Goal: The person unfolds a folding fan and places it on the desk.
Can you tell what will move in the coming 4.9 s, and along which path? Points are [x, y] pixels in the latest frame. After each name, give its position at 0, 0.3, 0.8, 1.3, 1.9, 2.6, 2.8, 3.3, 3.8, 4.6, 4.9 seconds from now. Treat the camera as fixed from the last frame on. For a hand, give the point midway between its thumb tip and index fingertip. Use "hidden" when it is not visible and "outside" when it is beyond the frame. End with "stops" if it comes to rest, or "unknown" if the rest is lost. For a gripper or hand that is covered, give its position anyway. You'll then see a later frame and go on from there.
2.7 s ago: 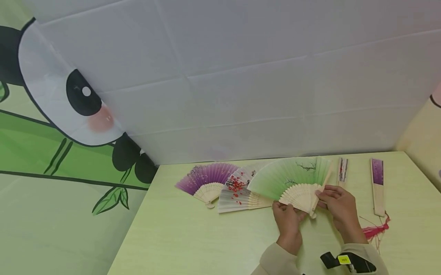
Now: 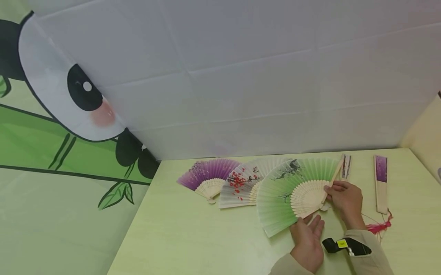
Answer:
white folding fan with red blossoms: [346, 173] [346, 173] [346, 173] [346, 173] [346, 173] [346, 173] [346, 173] [347, 177] [351, 180] [367, 184] [363, 185]
left hand: [296, 215] [299, 216] [303, 218] [311, 204] [325, 193] [337, 188] [341, 190] [343, 197] [345, 202] [349, 207] [349, 206]
right hand: [322, 184] [321, 185] [322, 183] [337, 183] [348, 185] [355, 187] stops

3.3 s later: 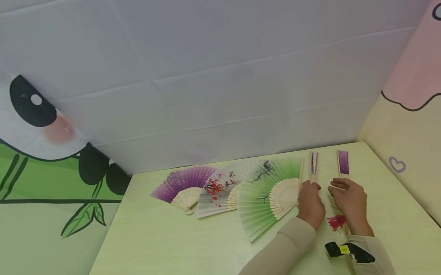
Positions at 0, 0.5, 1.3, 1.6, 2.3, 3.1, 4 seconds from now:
white folding fan with red blossoms: [314, 176] [316, 178] [330, 180] [327, 181] [311, 186] [299, 185] [292, 183]
left hand: [313, 192] [315, 197] [319, 202] [319, 201] [304, 195] [293, 195] [285, 193]
right hand: [324, 182] [323, 183] [324, 187] [322, 185] [307, 186] [297, 185] [296, 185]

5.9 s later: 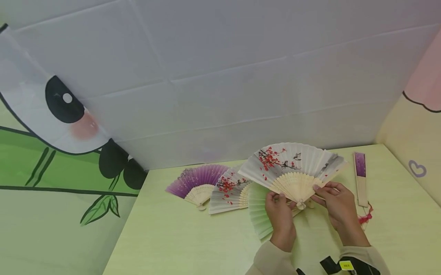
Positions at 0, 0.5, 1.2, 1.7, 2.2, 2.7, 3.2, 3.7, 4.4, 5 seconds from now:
white folding fan with red blossoms: [294, 172] [289, 170] [282, 168] [274, 167] [266, 169] [256, 172] [248, 177] [241, 183] [230, 194] [223, 205]
left hand: [275, 190] [269, 191] [261, 189] [252, 189] [244, 191] [235, 195] [226, 201] [219, 207] [209, 220] [201, 230]
right hand: [312, 185] [308, 185] [299, 183] [291, 184] [281, 183] [272, 185] [264, 190] [257, 194] [246, 202] [239, 210]

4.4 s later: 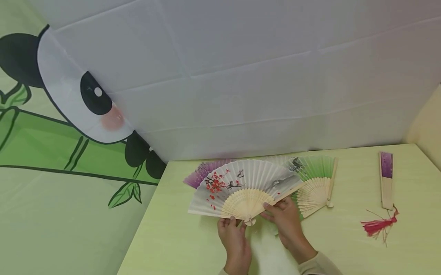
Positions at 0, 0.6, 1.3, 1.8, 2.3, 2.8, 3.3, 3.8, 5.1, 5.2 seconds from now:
white folding fan with red blossoms: [245, 189] [239, 200] [233, 211] [234, 213] [231, 214] stops
left hand: [225, 212] [216, 221] [213, 229] [208, 235] [205, 236] [205, 236] [210, 228] [226, 219] [252, 206] [255, 205]
right hand: [261, 198] [254, 206] [248, 214] [248, 218] [244, 224] [246, 227] [258, 217] [274, 204] [303, 192] [305, 190]

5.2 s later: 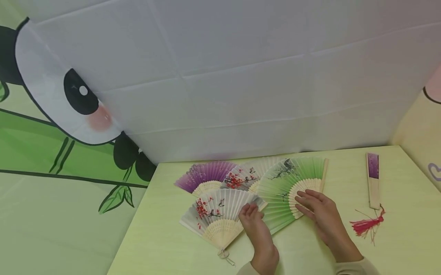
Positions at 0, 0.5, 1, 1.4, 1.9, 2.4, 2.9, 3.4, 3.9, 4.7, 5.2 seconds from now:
purple folding fan with red tassel: [374, 180] [374, 180] [374, 180] [374, 180] [374, 180] [374, 180] [374, 180] [373, 180] [374, 180] [357, 183] [338, 184]
left hand: [248, 207] [262, 205] [274, 204] [284, 203] [292, 202] [302, 200] [310, 197] [316, 196] [323, 197] [332, 201] [329, 197]
right hand: [297, 191] [311, 188] [326, 186] [339, 183] [352, 181] [363, 180] [371, 179] [372, 182] [371, 187] [357, 194] [337, 194]

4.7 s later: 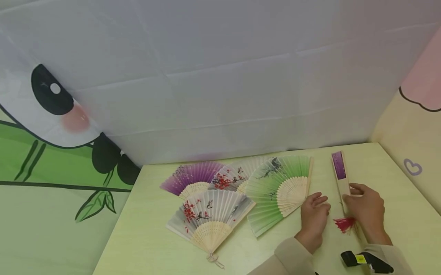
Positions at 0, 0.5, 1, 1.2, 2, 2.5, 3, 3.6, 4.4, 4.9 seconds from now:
purple folding fan with red tassel: [342, 180] [325, 182] [320, 184] [318, 186] [319, 187] [318, 186] [318, 186] [317, 184] [317, 181] [317, 180]
left hand: [319, 198] [316, 195] [314, 195] [314, 196] [314, 200] [312, 199] [310, 199] [307, 197] [303, 197] [302, 197]
right hand: [341, 191] [323, 192] [318, 193] [316, 194] [319, 189] [321, 189] [322, 190] [324, 188] [329, 188] [332, 188]

